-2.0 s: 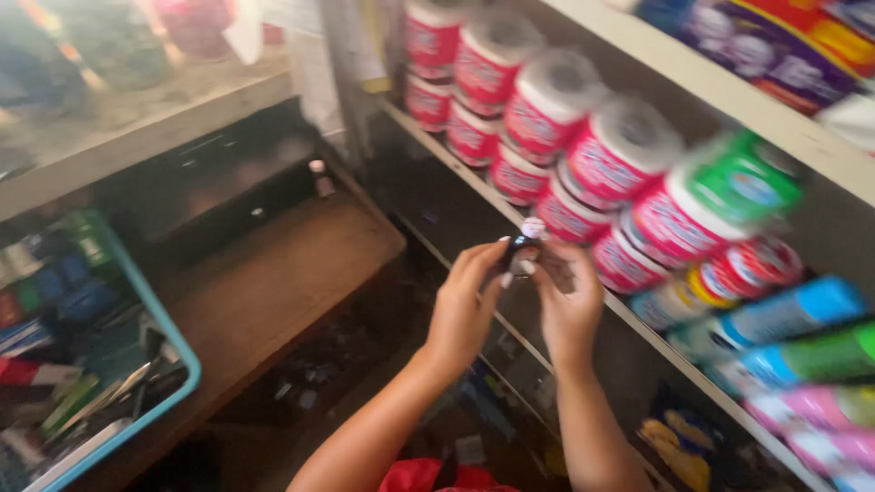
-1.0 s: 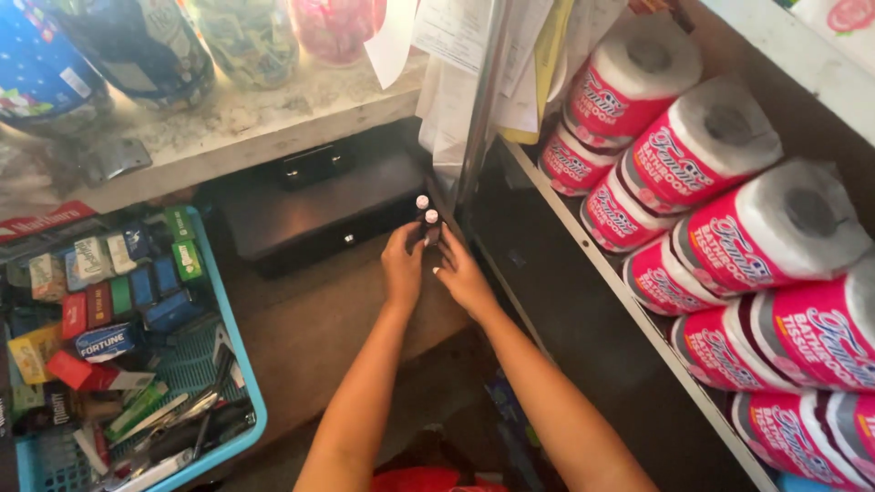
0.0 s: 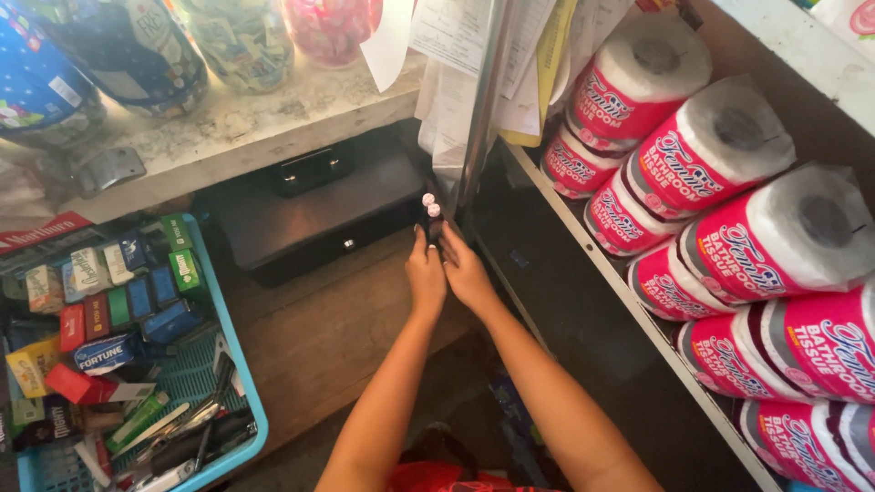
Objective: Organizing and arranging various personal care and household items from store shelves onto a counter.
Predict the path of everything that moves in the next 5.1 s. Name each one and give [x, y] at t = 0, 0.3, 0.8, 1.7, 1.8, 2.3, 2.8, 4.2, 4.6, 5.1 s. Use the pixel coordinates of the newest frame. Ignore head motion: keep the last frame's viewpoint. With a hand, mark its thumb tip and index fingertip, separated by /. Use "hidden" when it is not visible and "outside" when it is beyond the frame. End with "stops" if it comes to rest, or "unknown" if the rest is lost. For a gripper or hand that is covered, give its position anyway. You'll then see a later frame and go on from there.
small dark bottle with pale cap: [435, 223] [437, 220] [456, 215] stops
small red bottle with round red cap: hidden hidden hidden hidden hidden hidden hidden outside outside [539, 314]
left hand: [430, 245]/[420, 225] [434, 245]/[423, 225] [433, 245]/[414, 226] outside outside outside outside outside outside [522, 326]/[526, 306]
right hand: [443, 259]/[444, 220] [441, 258]/[443, 224] [467, 269]/[466, 235] outside outside outside unknown

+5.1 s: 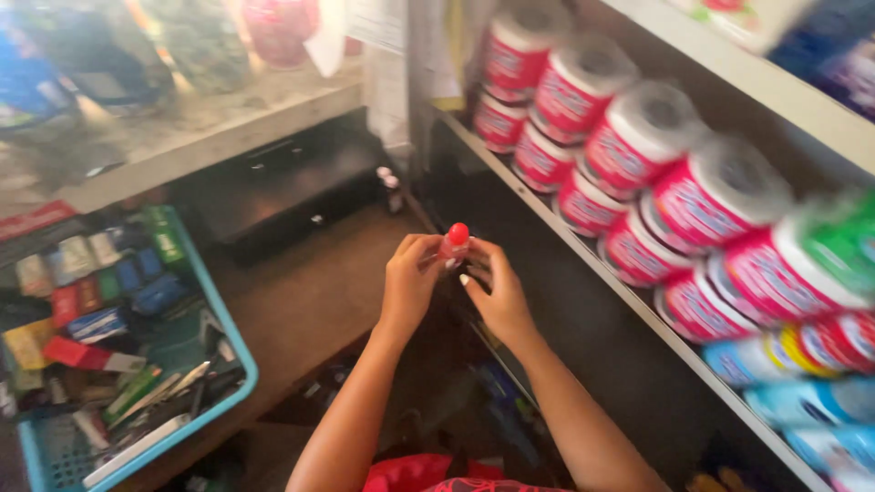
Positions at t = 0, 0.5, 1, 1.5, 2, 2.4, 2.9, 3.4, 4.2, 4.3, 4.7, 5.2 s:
small red bottle with round red cap: [454, 246] [382, 218] [373, 201] [377, 199] [386, 189] stops
left hand: [443, 258]/[443, 241] [378, 228]/[373, 213] [370, 214]/[363, 203] [372, 211]/[367, 198] [368, 206]/[359, 195] [471, 213]/[463, 182] [663, 296]/[670, 251] outside outside outside outside outside
right hand: [465, 278]/[471, 240] [391, 253]/[397, 212] [380, 249]/[386, 213] [379, 248]/[384, 213] [400, 246]/[400, 215] [491, 246]/[500, 212] [672, 324]/[697, 292] outside outside outside outside outside

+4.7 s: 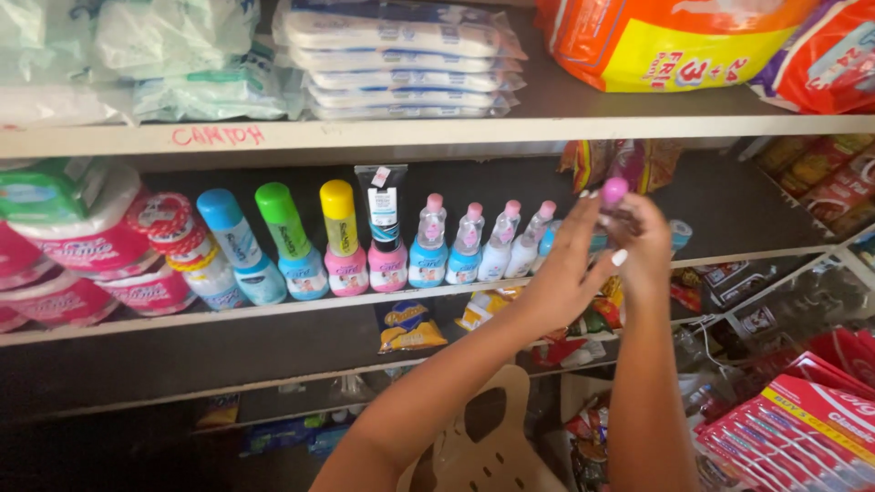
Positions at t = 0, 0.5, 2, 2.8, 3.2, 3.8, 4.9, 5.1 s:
small pink bottle with round pink cap: [611, 202] [506, 229] outside outside outside stops
small green packet: [49, 189] [49, 189] [49, 189] [49, 189] [49, 189] [49, 189] [62, 202] outside
left hand: [616, 256]/[595, 196] [496, 264]/[487, 220] outside outside outside [36, 322]/outside [97, 239]/[19, 198] [30, 257]/outside
right hand: [610, 219]/[602, 201] [518, 240]/[528, 210] outside outside outside [134, 318]/[115, 283] [176, 263]/[139, 193] [138, 290]/[101, 217]

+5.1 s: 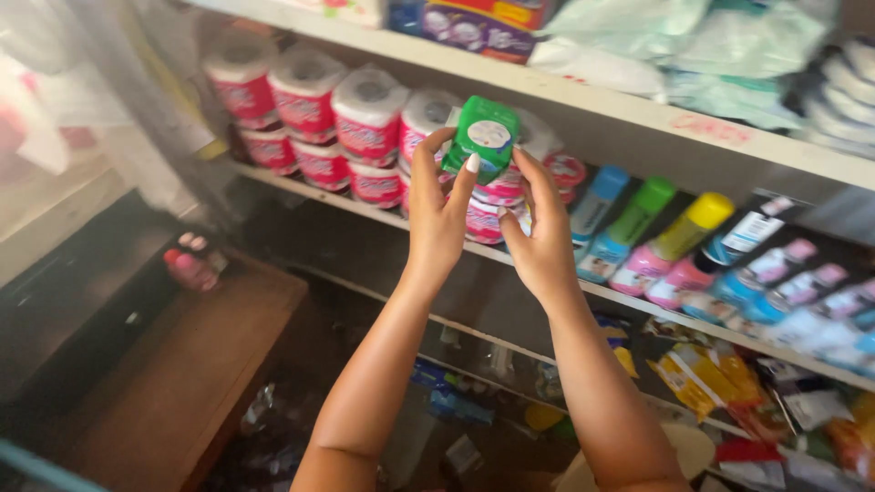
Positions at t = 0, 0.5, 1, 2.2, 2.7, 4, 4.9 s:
small green packet: [483, 138] [279, 196] [222, 270] [110, 222] [88, 230] stops
left hand: [474, 165]/[454, 130] [298, 215]/[238, 187] [241, 279]/[199, 259] [128, 241]/[94, 220] [181, 239]/[143, 223] [804, 364]/[818, 326] outside
right hand: [503, 215]/[519, 152] [350, 249]/[336, 211] [277, 287]/[269, 264] [262, 260]/[245, 248] [300, 257]/[284, 243] outside outside

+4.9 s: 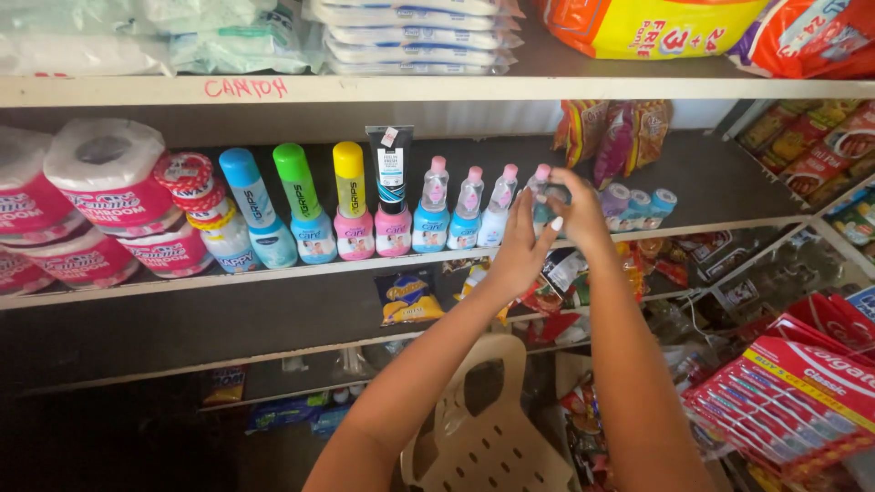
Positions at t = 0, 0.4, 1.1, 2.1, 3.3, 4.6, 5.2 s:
small clear bottle with light pink cap: [537, 189] [549, 198] [424, 202] outside outside outside outside
left hand: [557, 224]/[526, 190] [561, 236]/[534, 193] [416, 234]/[408, 204] outside outside outside [231, 278]/[215, 258]
right hand: [547, 198]/[546, 172] [548, 204]/[554, 188] [433, 222]/[446, 199] outside outside [79, 350]/[63, 323] [292, 283]/[285, 252]

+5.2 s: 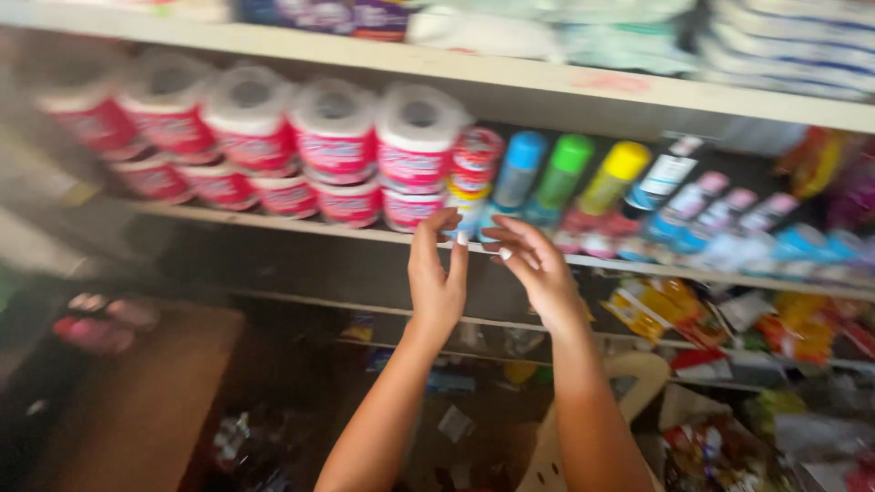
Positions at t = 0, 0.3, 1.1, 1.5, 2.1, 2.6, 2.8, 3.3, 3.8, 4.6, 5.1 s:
small clear bottle with light pink cap: [766, 216] [766, 216] [762, 203] [770, 209] [756, 229] [535, 221] [440, 225] [242, 266] [175, 305] [170, 313] [157, 313]
left hand: [461, 235]/[451, 212] [595, 245]/[595, 216] [780, 281]/[764, 214] [756, 277]/[757, 213] [722, 251]/[748, 205] [528, 240]/[521, 212] [437, 244]/[423, 218] [240, 278]/[223, 264] [171, 312]/[155, 306] [174, 319]/[162, 324] [164, 326]/[138, 322]
right hand: [502, 251]/[498, 218] [640, 253]/[643, 222] [760, 230]/[774, 195] [751, 225]/[757, 209] [742, 241]/[752, 222] [545, 233]/[550, 219] [460, 236]/[459, 217] [280, 276]/[260, 251] [211, 321]/[189, 287] [213, 334]/[189, 300] [230, 315]/[213, 292]

